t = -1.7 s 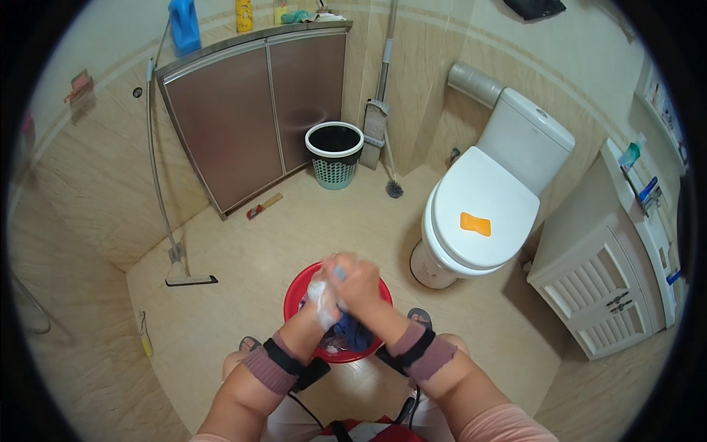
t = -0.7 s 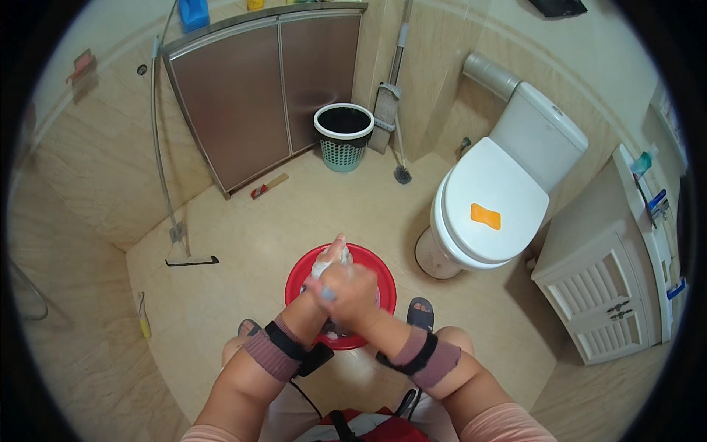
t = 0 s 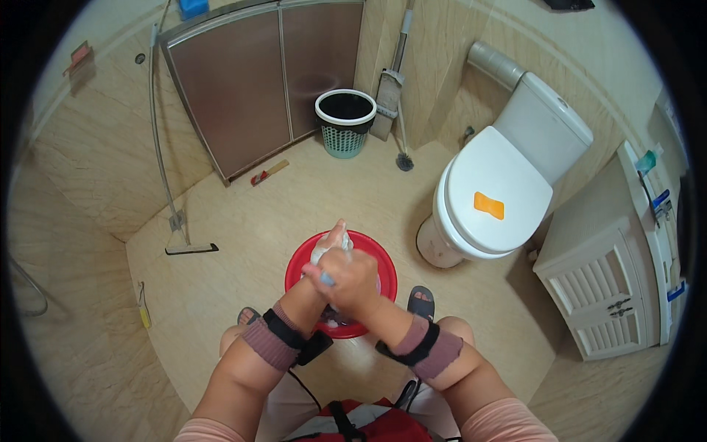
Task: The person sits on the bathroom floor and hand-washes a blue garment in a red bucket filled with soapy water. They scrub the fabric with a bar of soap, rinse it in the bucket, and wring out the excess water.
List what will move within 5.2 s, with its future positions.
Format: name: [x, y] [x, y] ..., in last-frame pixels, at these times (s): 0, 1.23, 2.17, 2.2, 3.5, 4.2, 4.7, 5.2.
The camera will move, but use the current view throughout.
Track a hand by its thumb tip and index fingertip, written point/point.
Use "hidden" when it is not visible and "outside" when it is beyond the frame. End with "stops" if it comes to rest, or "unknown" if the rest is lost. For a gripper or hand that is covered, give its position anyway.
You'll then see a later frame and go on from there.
blue garment with pale gray band: [331, 276] [343, 250] [362, 282] [363, 283] [361, 255] [352, 294] [337, 293] [363, 282]
left hand: [334, 222]/[344, 239] [313, 208]/[328, 207] [342, 214]/[361, 229] [340, 217]/[359, 231] [341, 219]/[358, 229] [346, 235]/[359, 236] [338, 241]/[356, 244] [358, 221]/[365, 238]
right hand: [320, 251]/[336, 253] [365, 211]/[364, 210] [340, 227]/[348, 232] [336, 232]/[344, 237] [401, 189]/[385, 208] [329, 244]/[339, 251] [324, 254]/[332, 259] [347, 228]/[355, 240]

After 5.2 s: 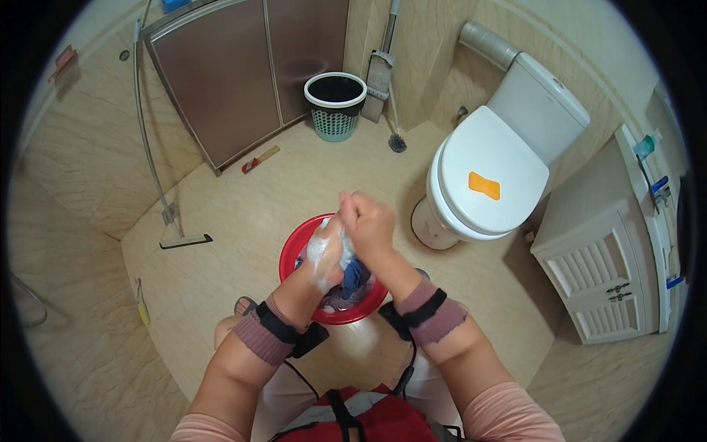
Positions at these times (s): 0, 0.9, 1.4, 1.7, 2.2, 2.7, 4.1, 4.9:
blue garment with pale gray band: [351, 267] [317, 240] [349, 264] [348, 270] [346, 246] [357, 255] [329, 253] [315, 254]
left hand: [344, 205]/[352, 222] [330, 210]/[341, 207] [343, 223]/[358, 211] [338, 274]/[359, 225] [321, 196]/[343, 213] [345, 210]/[360, 218] [302, 197]/[321, 206] [320, 219]/[338, 227]
right hand: [332, 213]/[341, 224] [306, 239]/[320, 247] [331, 212]/[340, 224] [329, 213]/[341, 227] [385, 174]/[373, 194] [342, 203]/[351, 215] [324, 224]/[333, 214] [305, 241]/[319, 244]

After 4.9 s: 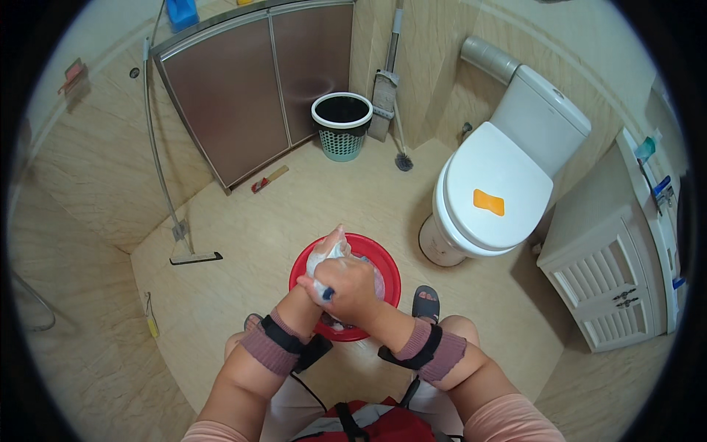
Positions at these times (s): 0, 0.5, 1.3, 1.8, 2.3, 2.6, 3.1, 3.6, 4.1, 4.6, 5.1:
blue garment with pale gray band: [331, 271] [361, 281] [367, 249] [372, 239] [354, 248] [354, 240] [364, 241] [341, 256] [327, 279] [358, 276] [354, 289]
left hand: [336, 238]/[353, 245] [345, 226]/[367, 236] [360, 242]/[357, 235] [344, 221]/[347, 222] [333, 218]/[327, 212] [328, 220]/[320, 216] [336, 220]/[340, 227] [318, 206]/[328, 214] [326, 228]/[344, 235] [344, 224]/[356, 237] [348, 224]/[364, 232]
right hand: [322, 258]/[335, 261] [355, 226]/[363, 234] [378, 209]/[376, 201] [417, 191]/[403, 187] [373, 214]/[369, 204] [396, 197]/[394, 196] [411, 192]/[406, 189] [350, 236]/[354, 226] [316, 256]/[329, 255] [344, 233]/[354, 239] [342, 241]/[353, 245]

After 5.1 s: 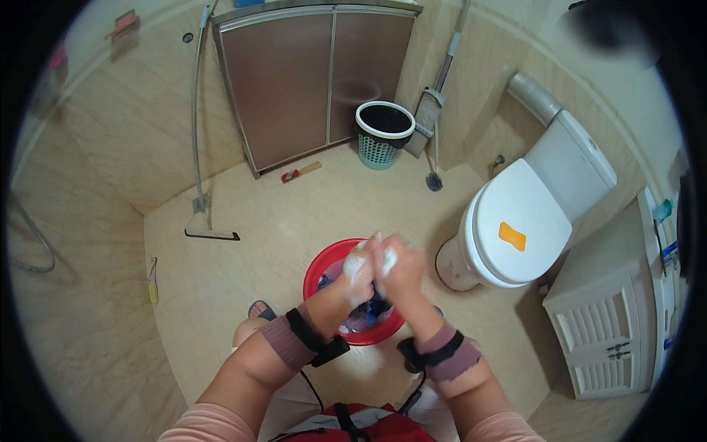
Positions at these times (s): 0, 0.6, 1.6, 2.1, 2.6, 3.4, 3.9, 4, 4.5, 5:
blue garment with pale gray band: [376, 296] [387, 285] [382, 294] [388, 260] [370, 293] [387, 289] [369, 259] [372, 278] [382, 291] [380, 269]
left hand: [380, 231]/[394, 243] [390, 234]/[400, 246] [372, 235]/[386, 244] [372, 227]/[386, 228] [359, 234]/[377, 235] [384, 240]/[397, 251] [377, 240]/[388, 241] [378, 238]/[390, 244] [381, 244]/[395, 246] [355, 217]/[375, 229]
right hand: [374, 247]/[384, 253] [389, 232]/[397, 241] [374, 247]/[384, 256] [426, 212]/[417, 218] [364, 250]/[374, 254] [384, 234]/[393, 244] [357, 258]/[366, 261] [365, 249]/[375, 254] [378, 240]/[389, 247] [416, 217]/[408, 229]

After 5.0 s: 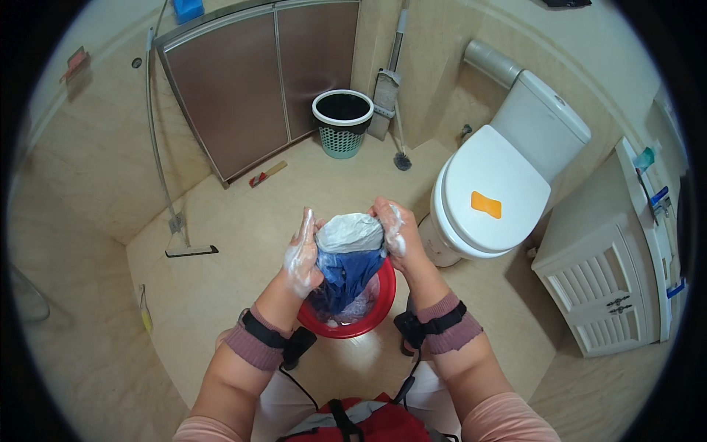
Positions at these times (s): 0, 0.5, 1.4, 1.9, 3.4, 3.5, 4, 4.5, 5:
blue garment with pale gray band: [348, 260] [351, 253] [352, 248] [349, 284] [327, 295] [336, 298] [352, 264] [329, 254] [349, 284]
left hand: [314, 211]/[337, 220] [332, 214]/[345, 218] [327, 209]/[335, 212] [334, 228]/[350, 229] [328, 228]/[347, 226] [328, 228]/[347, 227] [335, 216]/[355, 224] [325, 227]/[338, 228] [348, 241]/[363, 230]
right hand: [377, 201]/[370, 215] [369, 221]/[366, 204] [376, 208]/[375, 205] [333, 238]/[343, 245] [320, 253]/[330, 254] [322, 250]/[332, 251] [362, 211]/[363, 219] [316, 262]/[321, 263] [341, 233]/[348, 237]

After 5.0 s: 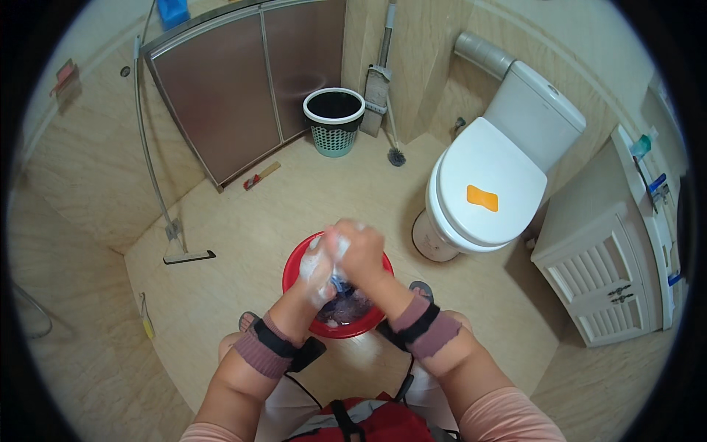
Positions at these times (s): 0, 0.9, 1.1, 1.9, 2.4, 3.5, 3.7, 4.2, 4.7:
blue garment with pale gray band: [340, 285] [327, 298] [342, 288] [345, 281] [318, 248] [342, 254] [329, 268] [327, 250] [349, 275]
left hand: [336, 242]/[351, 230] [312, 228]/[332, 239] [326, 227]/[342, 236] [331, 228]/[348, 231] [307, 225]/[320, 237] [324, 217]/[329, 212] [317, 218]/[328, 219] [320, 236]/[333, 244] [332, 231]/[350, 233]
right hand: [329, 234]/[337, 237] [312, 255]/[317, 254] [326, 240]/[331, 240] [331, 231]/[336, 233] [301, 269]/[312, 272] [363, 196]/[357, 209] [329, 238]/[337, 230] [304, 263]/[313, 260] [334, 221]/[342, 226]

